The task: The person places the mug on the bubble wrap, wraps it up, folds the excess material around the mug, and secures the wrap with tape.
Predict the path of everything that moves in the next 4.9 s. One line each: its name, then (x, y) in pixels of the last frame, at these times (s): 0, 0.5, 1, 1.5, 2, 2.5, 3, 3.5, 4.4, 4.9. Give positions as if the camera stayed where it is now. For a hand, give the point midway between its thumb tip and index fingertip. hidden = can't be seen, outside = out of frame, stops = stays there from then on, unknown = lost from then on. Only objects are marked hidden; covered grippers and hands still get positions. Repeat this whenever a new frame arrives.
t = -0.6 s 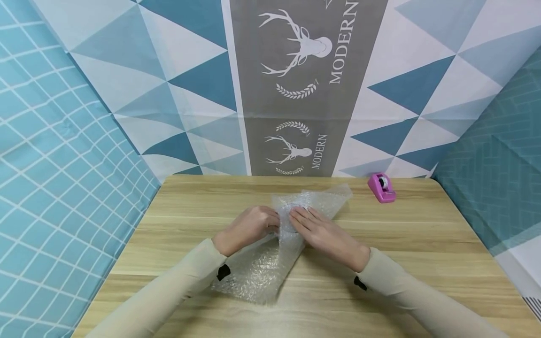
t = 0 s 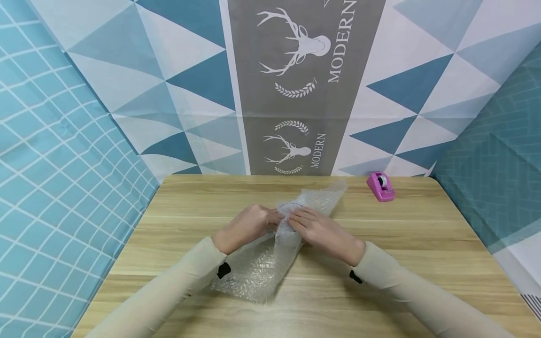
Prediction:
left hand: (278, 228) (274, 229) (273, 229) (275, 229) (275, 228) (273, 228) (274, 228) (274, 228) (270, 228) (252, 251)
right hand: (291, 225) (291, 226) (294, 229) (295, 230) (295, 231) (296, 231) stops

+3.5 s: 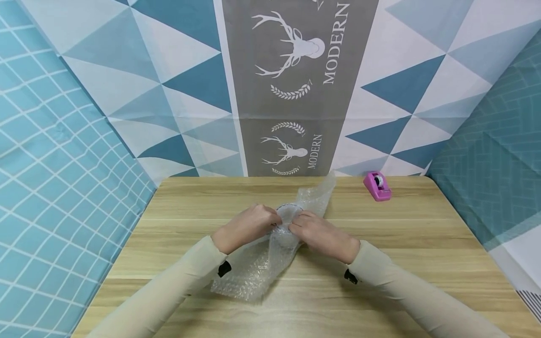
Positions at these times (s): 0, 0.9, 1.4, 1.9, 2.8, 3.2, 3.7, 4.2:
left hand: (271, 228) (268, 229) (249, 252) (228, 259) (223, 277) (228, 279) (235, 272) (243, 267)

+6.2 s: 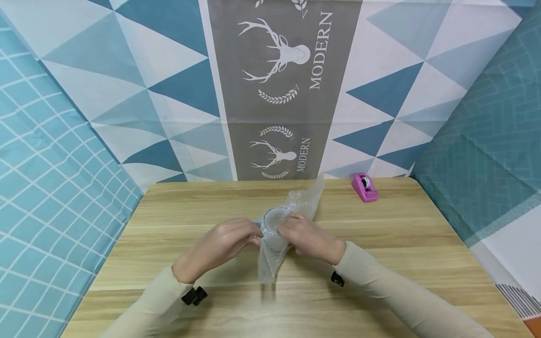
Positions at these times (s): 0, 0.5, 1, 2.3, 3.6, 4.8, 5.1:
left hand: (255, 243) (260, 237) (265, 231) (278, 216) (280, 215) (271, 234) (272, 235)

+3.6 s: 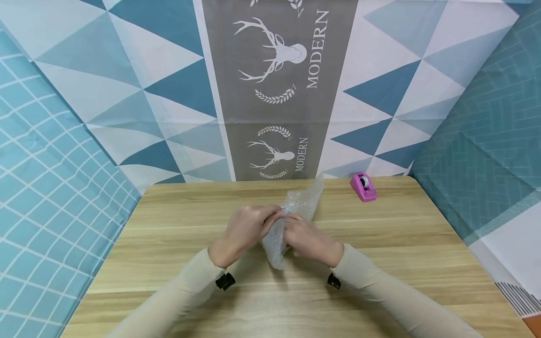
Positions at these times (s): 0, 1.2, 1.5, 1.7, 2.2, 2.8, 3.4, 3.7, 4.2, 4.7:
left hand: (277, 215) (269, 235) (269, 235) (269, 235) (260, 236) (267, 241) stops
right hand: (282, 239) (278, 236) (280, 237) (279, 237) (278, 237) (279, 233) (271, 240) (280, 240) (275, 234) (272, 242)

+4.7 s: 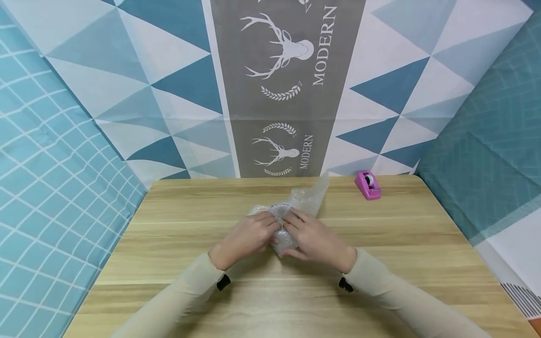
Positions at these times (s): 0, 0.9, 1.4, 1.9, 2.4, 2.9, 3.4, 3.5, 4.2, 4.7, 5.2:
clear bubble wrap sheet: (284, 226) (284, 226) (285, 226) (291, 223) (293, 221) stops
right hand: (276, 239) (279, 237) (280, 239) (295, 201) (310, 171) (314, 162) (314, 167) (314, 167) (317, 174) (321, 182) (318, 180)

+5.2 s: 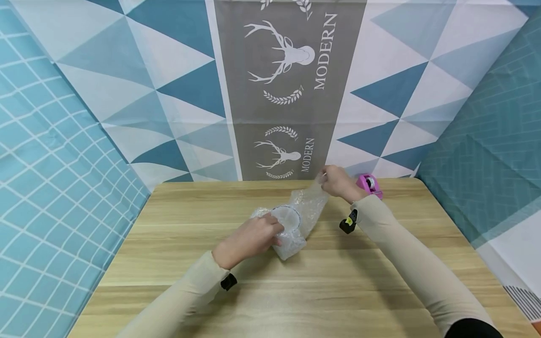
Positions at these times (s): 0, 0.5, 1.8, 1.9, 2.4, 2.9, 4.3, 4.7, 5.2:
right hand: (319, 182) (317, 180) (312, 185) (311, 186) (310, 187) (308, 187) (305, 189) (303, 192) (300, 195)

